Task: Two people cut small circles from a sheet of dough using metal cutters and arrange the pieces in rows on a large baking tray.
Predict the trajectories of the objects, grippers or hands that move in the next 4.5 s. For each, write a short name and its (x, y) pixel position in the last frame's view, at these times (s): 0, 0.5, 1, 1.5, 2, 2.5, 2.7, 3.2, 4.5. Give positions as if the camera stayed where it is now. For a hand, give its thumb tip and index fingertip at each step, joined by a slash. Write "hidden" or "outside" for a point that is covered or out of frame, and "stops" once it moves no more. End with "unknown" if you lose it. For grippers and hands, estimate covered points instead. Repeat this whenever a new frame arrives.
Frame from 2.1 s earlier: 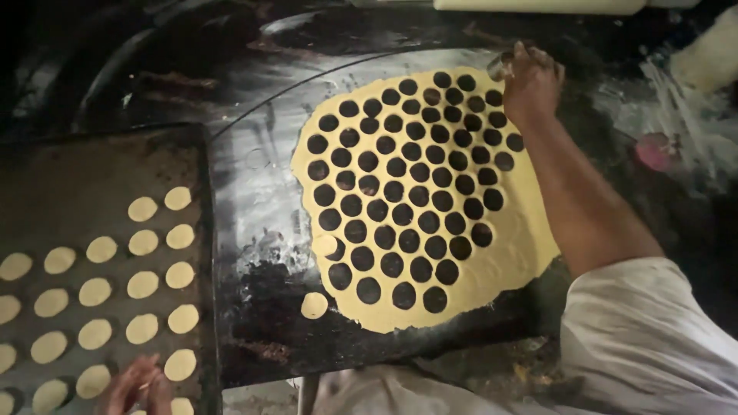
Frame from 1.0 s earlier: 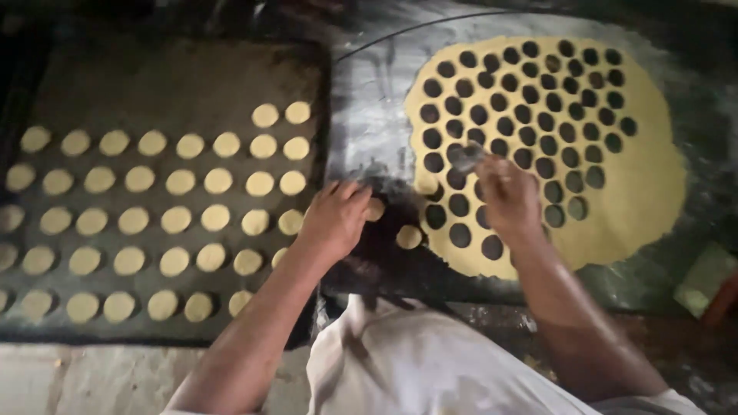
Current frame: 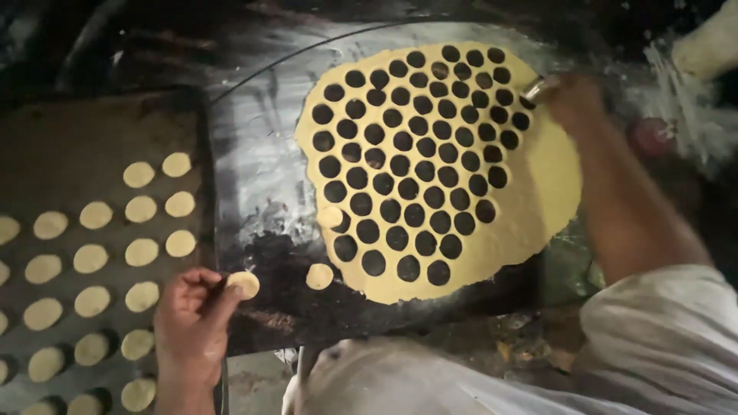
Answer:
small metal round cutter: (532, 92) (381, 136) (400, 228) (460, 249) (508, 209) (393, 233) (263, 268) (468, 196) (140, 119)
small dough round: (242, 285) (134, 280) (187, 145) (150, 147) stops
small dough round: hidden hidden hidden hidden hidden (377, 242) (240, 279) (229, 286) (18, 342)
left hand: (234, 293)/(213, 281) (122, 280)/(96, 268) (181, 145)/(173, 130) (145, 147)/(142, 134) (194, 291)/(188, 272) (209, 298)/(206, 282) (223, 285)/(223, 267) (234, 290)/(238, 266) (75, 324)/(50, 317)
right hand: (546, 90)/(548, 79) (401, 128)/(398, 126) (412, 234)/(416, 230) (475, 257)/(471, 259) (512, 224)/(511, 211) (404, 228)/(405, 231) (298, 275)/(289, 271) (480, 210)/(481, 201) (156, 123)/(150, 111)

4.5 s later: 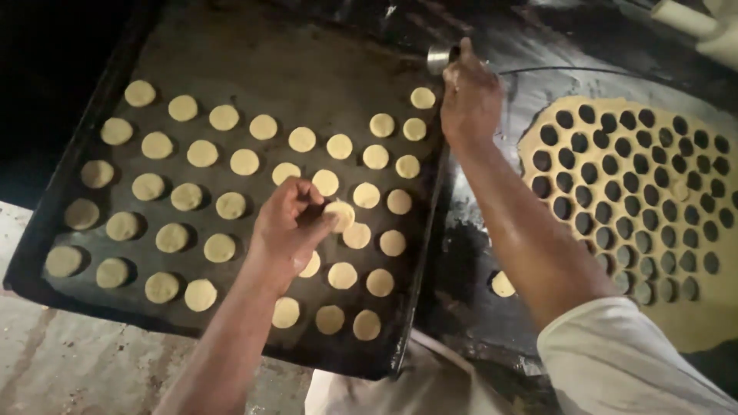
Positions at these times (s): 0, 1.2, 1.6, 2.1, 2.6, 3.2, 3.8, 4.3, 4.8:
small metal round cutter: (441, 60) (598, 284) (628, 302) (691, 299) outside (591, 238) (599, 249) (642, 293) (681, 316)
small dough round: (423, 98) (423, 98) (423, 98) (405, 90) (538, 150) (572, 209) stops
small dough round: (339, 216) (449, 74) stops
small dough round: hidden hidden hidden hidden hidden (570, 236) (465, 231) (430, 113) (439, 88)
left hand: (337, 217)/(320, 201) (432, 102)/(427, 64) (400, 71)/(402, 56) (394, 92)/(383, 82) (523, 159)/(529, 141) (486, 223)/(486, 215) (465, 235)/(473, 218) (433, 111)/(427, 100) (421, 61)/(418, 48)
right hand: (452, 69)/(452, 57) (615, 303)/(613, 288) (644, 318)/(645, 311) (705, 317)/(707, 312) outside (608, 244)/(601, 245) (616, 267)/(621, 253) (653, 313)/(653, 307) (701, 339)/(687, 336)

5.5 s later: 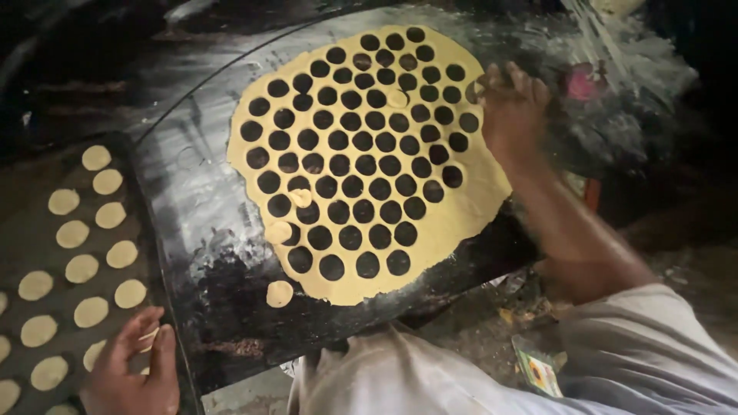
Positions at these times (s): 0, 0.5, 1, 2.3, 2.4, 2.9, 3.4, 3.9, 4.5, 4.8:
small metal round cutter: (477, 91) (344, 186) (305, 209) (468, 229) (462, 225) (491, 153) (490, 143) (410, 194) (334, 211) (471, 176)
small dough round: hidden (329, 201) (196, 304) (44, 170) stops
small dough round: hidden hidden hidden hidden hidden hidden hidden (401, 202) (232, 299) (220, 304)
left hand: (168, 329)/(154, 318) (185, 328)/(177, 317) (211, 291)/(213, 269) (51, 151)/(38, 143) (53, 169)/(37, 164) (93, 358)/(122, 348) (102, 347)/(124, 336) (178, 328)/(170, 316) (226, 305)/(223, 286) (217, 312)/(226, 282)
right hand: (485, 102)/(481, 95) (359, 183)/(357, 184) (325, 218)/(319, 206) (505, 241)/(502, 249) (484, 231)/(483, 235) (503, 159)/(503, 156) (496, 158)/(493, 155) (419, 188)/(421, 195) (355, 220)/(351, 213) (490, 187)/(494, 190)

